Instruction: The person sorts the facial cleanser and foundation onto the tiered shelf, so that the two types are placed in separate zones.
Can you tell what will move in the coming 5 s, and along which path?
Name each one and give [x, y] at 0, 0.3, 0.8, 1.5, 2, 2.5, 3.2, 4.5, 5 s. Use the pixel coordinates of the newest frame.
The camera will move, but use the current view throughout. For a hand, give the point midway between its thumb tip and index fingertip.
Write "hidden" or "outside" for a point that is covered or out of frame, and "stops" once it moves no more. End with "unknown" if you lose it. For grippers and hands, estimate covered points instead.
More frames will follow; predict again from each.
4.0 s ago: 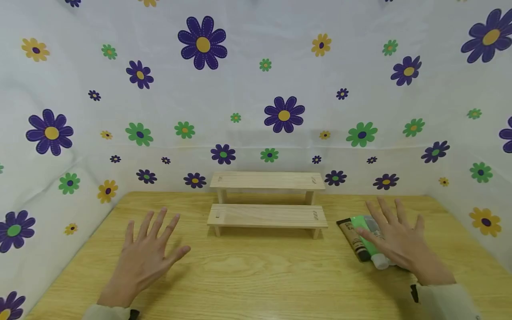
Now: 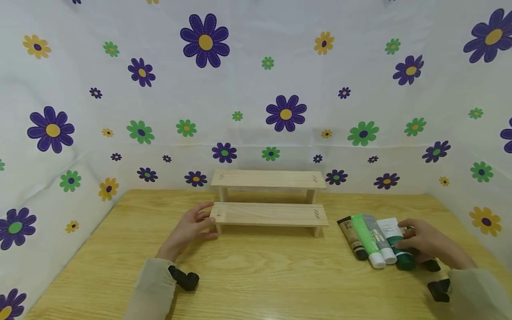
white and dark green cleanser tube: hidden [398, 238] [397, 228] [383, 213] [375, 206] [360, 199] [342, 187] [314, 170] [302, 162]

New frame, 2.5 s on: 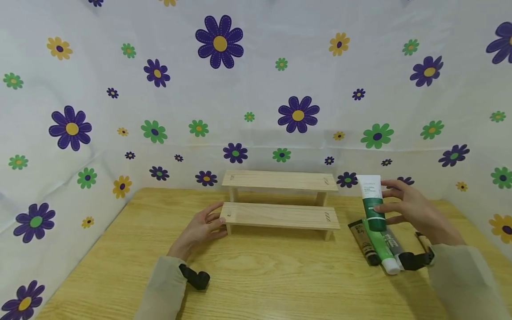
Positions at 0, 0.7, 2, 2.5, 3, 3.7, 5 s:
white and dark green cleanser tube: [373, 203] [355, 190] [326, 172] [314, 164] [303, 160] [290, 158] [262, 157]
right hand: [374, 193] [357, 182] [329, 167] [319, 160] [309, 157] [296, 156] [268, 156]

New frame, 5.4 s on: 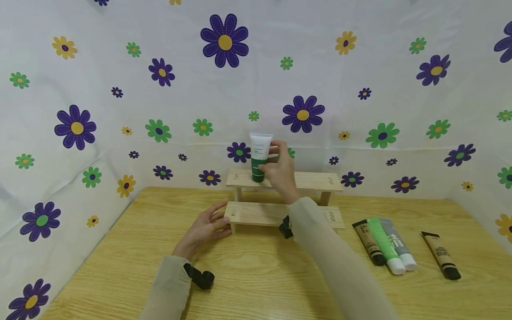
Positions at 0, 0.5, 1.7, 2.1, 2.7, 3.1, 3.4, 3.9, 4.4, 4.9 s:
right hand: [265, 155] [260, 157] [293, 164] [301, 165] [314, 167] [320, 169] [324, 170] [331, 173] [340, 176] [353, 181]

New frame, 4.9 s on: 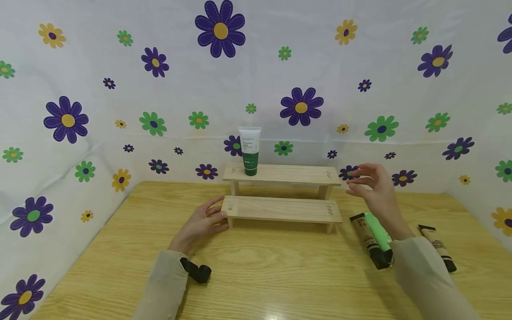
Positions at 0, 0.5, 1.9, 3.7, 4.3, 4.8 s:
gray cleanser tube with white cap: [395, 237] [395, 237] [395, 237] hidden [394, 232] [398, 223]
right hand: [351, 175] [362, 182] [394, 206] unknown

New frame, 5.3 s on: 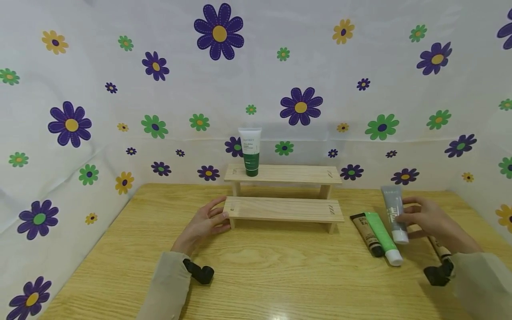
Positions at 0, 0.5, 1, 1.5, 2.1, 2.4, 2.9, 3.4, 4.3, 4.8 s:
gray cleanser tube with white cap: [395, 214] [390, 207] [382, 198] [375, 187] [367, 178] [362, 174] [355, 167] [346, 161] [325, 154] [313, 153]
right hand: [397, 208] [393, 200] [384, 192] [376, 181] [369, 174] [363, 169] [357, 163] [349, 158] [329, 152] [317, 150]

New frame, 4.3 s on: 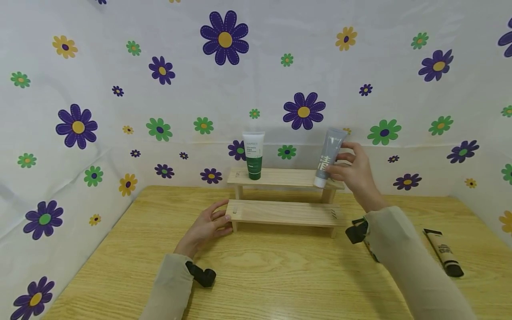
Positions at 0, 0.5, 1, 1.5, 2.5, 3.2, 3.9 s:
gray cleanser tube with white cap: [328, 157] [316, 156] [305, 155] [293, 154] [288, 153] stops
right hand: [331, 155] [320, 154] [309, 154] [297, 155] [292, 157] [313, 161] [331, 165]

